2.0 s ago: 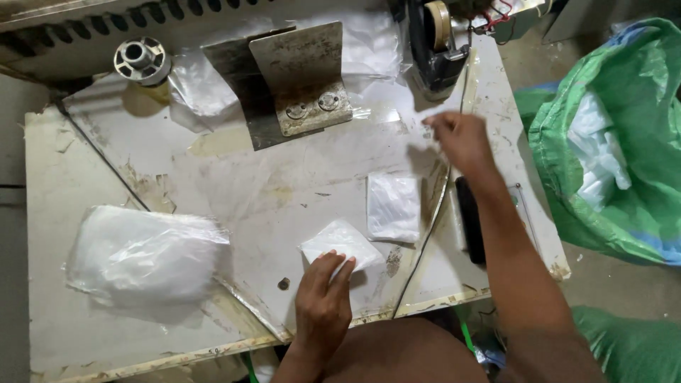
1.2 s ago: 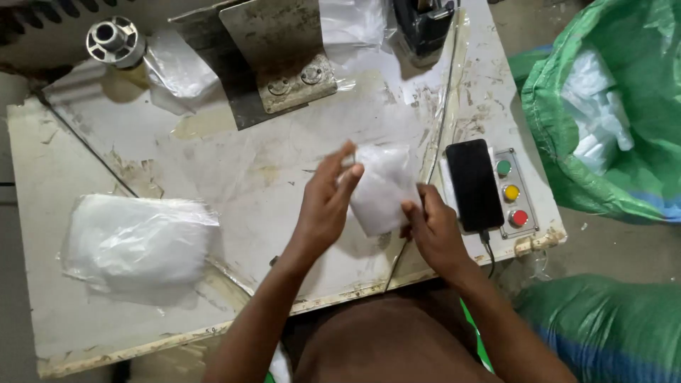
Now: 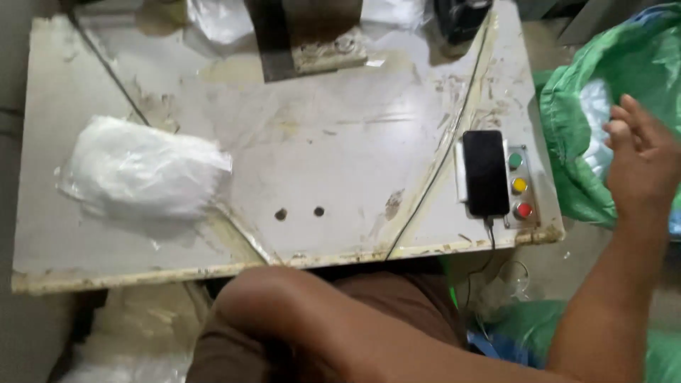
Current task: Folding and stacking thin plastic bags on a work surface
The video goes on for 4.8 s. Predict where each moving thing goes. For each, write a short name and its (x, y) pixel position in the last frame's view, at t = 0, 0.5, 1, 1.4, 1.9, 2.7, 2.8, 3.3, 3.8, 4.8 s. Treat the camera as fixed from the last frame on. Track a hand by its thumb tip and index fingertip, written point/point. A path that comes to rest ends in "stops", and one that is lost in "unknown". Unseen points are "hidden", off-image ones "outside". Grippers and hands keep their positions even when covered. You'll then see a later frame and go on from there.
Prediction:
bundle of thin plastic bags: (394, 13) (394, 13) (394, 13) outside outside (476, 144) (473, 166) (283, 254) (239, 223) (266, 230)
bundle of thin plastic bags: (218, 19) (218, 19) (218, 19) (218, 19) (218, 19) (400, 58) (400, 67) (388, 112) (388, 151) (399, 143)
left hand: (453, 259)/(485, 251) (427, 217)/(460, 217) (362, 103)/(376, 114) (352, 107)/(354, 102) (359, 112)/(360, 111) (455, 100)/(453, 127) (445, 125)/(447, 143) (311, 224)/(299, 228) (239, 202)/(238, 203) (243, 227)/(226, 260)
right hand: (615, 130)/(624, 108) (463, 126)/(455, 108) (446, 36)/(437, 39) outside outside (461, 154)/(456, 144) (457, 188)/(451, 174) (379, 184)/(327, 144) (363, 160)/(366, 146) (230, 27)/(235, 29)

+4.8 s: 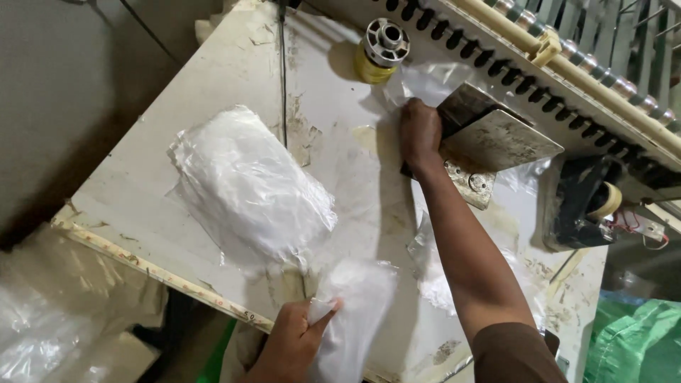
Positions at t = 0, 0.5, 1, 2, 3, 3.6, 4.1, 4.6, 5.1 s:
bundle of thin plastic bags: (349, 314) (355, 332) (386, 347) outside outside (455, 351) (468, 346) (491, 365) (460, 324)
single clear plastic bag: (415, 90) (379, 180) (374, 167) stops
clear plastic wrapper bag: hidden hidden hidden hidden hidden hidden (331, 281) (431, 327) hidden
left hand: (338, 304)/(304, 327) (342, 312)/(316, 339) (367, 318)/(360, 344) outside (412, 374)/(406, 358) (409, 304)/(410, 267) (336, 265)/(337, 268) (423, 358)/(439, 322) outside/(487, 382)
right hand: (408, 110)/(407, 112) (429, 217)/(435, 221) (563, 293)/(553, 254) outside outside/(401, 377) (428, 361)/(442, 338) (446, 349)/(452, 322) (469, 359)/(482, 343) (456, 343)/(444, 337)

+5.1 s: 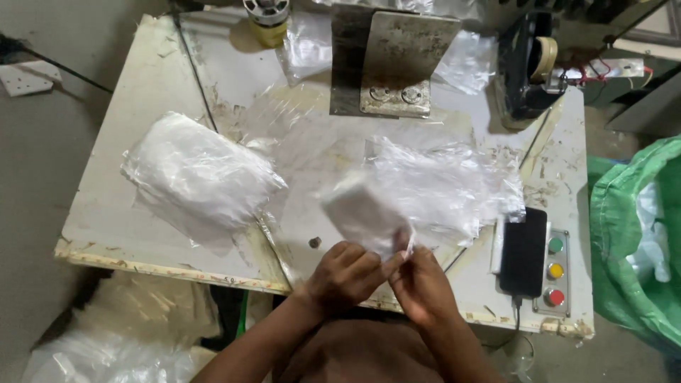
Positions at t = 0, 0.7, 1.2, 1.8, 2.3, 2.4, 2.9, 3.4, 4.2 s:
bundle of thin plastic bags: (369, 216) (388, 250) (379, 249) (385, 284) (397, 310) (394, 309) (392, 284) (380, 265) (407, 258)
left hand: (385, 270)/(403, 256) (388, 271)/(373, 228) (373, 265)/(364, 226) (377, 269)/(372, 251) (390, 280)/(385, 273) (386, 277)/(381, 279) (391, 259)/(399, 260) (365, 293)/(389, 281) (407, 286)/(421, 276)
right hand: (401, 242)/(389, 241) (424, 232)/(414, 226) (373, 269)/(376, 227) (391, 262)/(390, 246) (400, 280)/(396, 278) (395, 277)/(394, 283) (405, 258)/(405, 239) (575, 60)/(577, 88) (496, 169)/(501, 151)

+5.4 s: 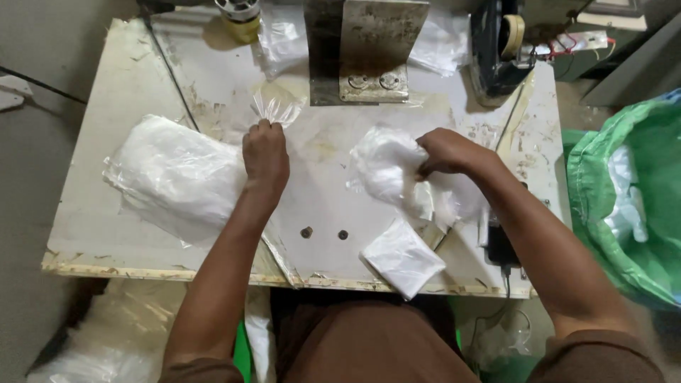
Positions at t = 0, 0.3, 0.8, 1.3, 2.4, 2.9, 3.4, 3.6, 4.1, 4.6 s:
bundle of thin plastic bags: (402, 176) (410, 128) (378, 197) (368, 296) (362, 227) (353, 277) (329, 257) (339, 251) (362, 211) (356, 214)
single clear plastic bag: (273, 109) (348, 168) hidden hidden hidden hidden hidden hidden hidden hidden
clear plastic wrapper bag: hidden hidden hidden hidden hidden (249, 182) (273, 210) (306, 228) (330, 197) hidden
left hand: (273, 143)/(275, 136) (339, 157)/(346, 155) (362, 239)/(359, 220) (328, 334)/(329, 345) (355, 223)/(343, 200) (273, 194)/(252, 177) (298, 225)/(306, 226) (319, 258)/(325, 244) (368, 257)/(373, 232) (401, 265)/(415, 251)
right hand: (418, 182)/(419, 154) (427, 134)/(434, 124) (388, 245)/(388, 210) (403, 292)/(396, 256) (378, 248)/(388, 221) (370, 280)/(367, 262) (346, 254)/(341, 235) (362, 253)/(351, 240) (389, 243)/(380, 209) (384, 241)/(380, 250)

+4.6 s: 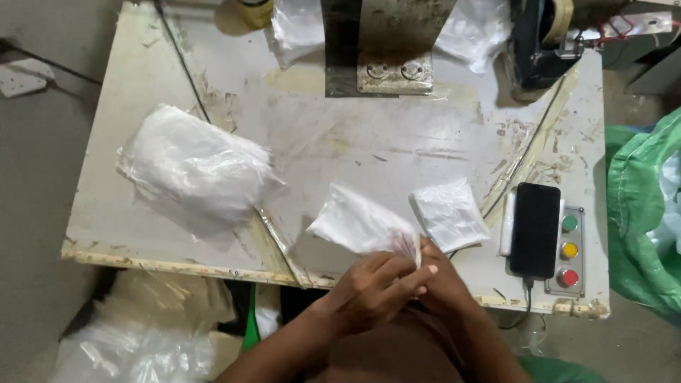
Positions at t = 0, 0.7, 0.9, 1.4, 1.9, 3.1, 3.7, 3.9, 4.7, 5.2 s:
bundle of thin plastic bags: (450, 214) (450, 214) (450, 214) (450, 214) (450, 214) (450, 214) (450, 214) (450, 214) (461, 205) (449, 252)
bundle of thin plastic bags: (364, 223) (375, 227) (371, 225) (373, 249) (388, 288) (366, 221) (392, 216) (407, 217) (460, 219) (465, 239)
left hand: (410, 286)/(425, 272) (382, 245)/(366, 205) (373, 254)/(366, 213) (374, 257)/(349, 211) (378, 274)/(376, 268) (350, 246)/(370, 227) (386, 242)/(400, 227) (411, 249)/(412, 236) (461, 212)/(449, 174) (474, 231)/(467, 224)
right hand: (394, 250)/(389, 260) (389, 251)/(392, 209) (359, 281)/(366, 231) (385, 249)/(389, 216) (392, 270)/(386, 270) (582, 29)/(575, 60) (536, 99)/(523, 111) (437, 205)/(438, 190) (467, 225)/(501, 202) (482, 263)/(474, 240)

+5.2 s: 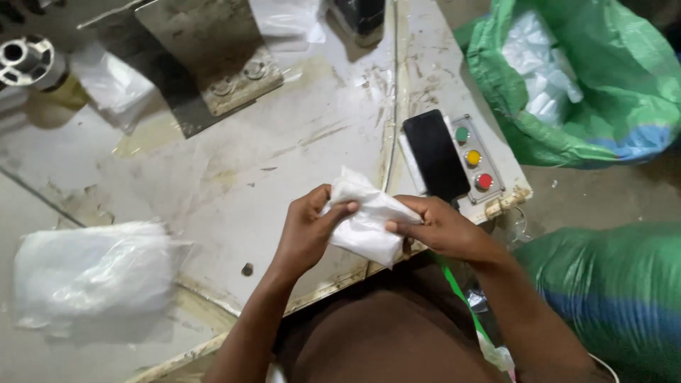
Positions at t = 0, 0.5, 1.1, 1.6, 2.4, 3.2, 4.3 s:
bundle of thin plastic bags: (112, 80) (112, 80) (112, 80) (98, 64) (91, 18) outside (197, 257)
bundle of thin plastic bags: (289, 21) (289, 21) (289, 21) outside outside outside (306, 132)
left hand: (362, 204)/(358, 199) outside/(383, 372) (268, 299)/(290, 257) (99, 86)/(117, 95) (93, 23)/(98, 29) outside (221, 254)/(183, 233)
right hand: (390, 224)/(376, 206) (577, 47)/(582, 48) (322, 75)/(319, 59) outside/(308, 20) (283, 2)/(276, 17) (340, 5)/outside unknown

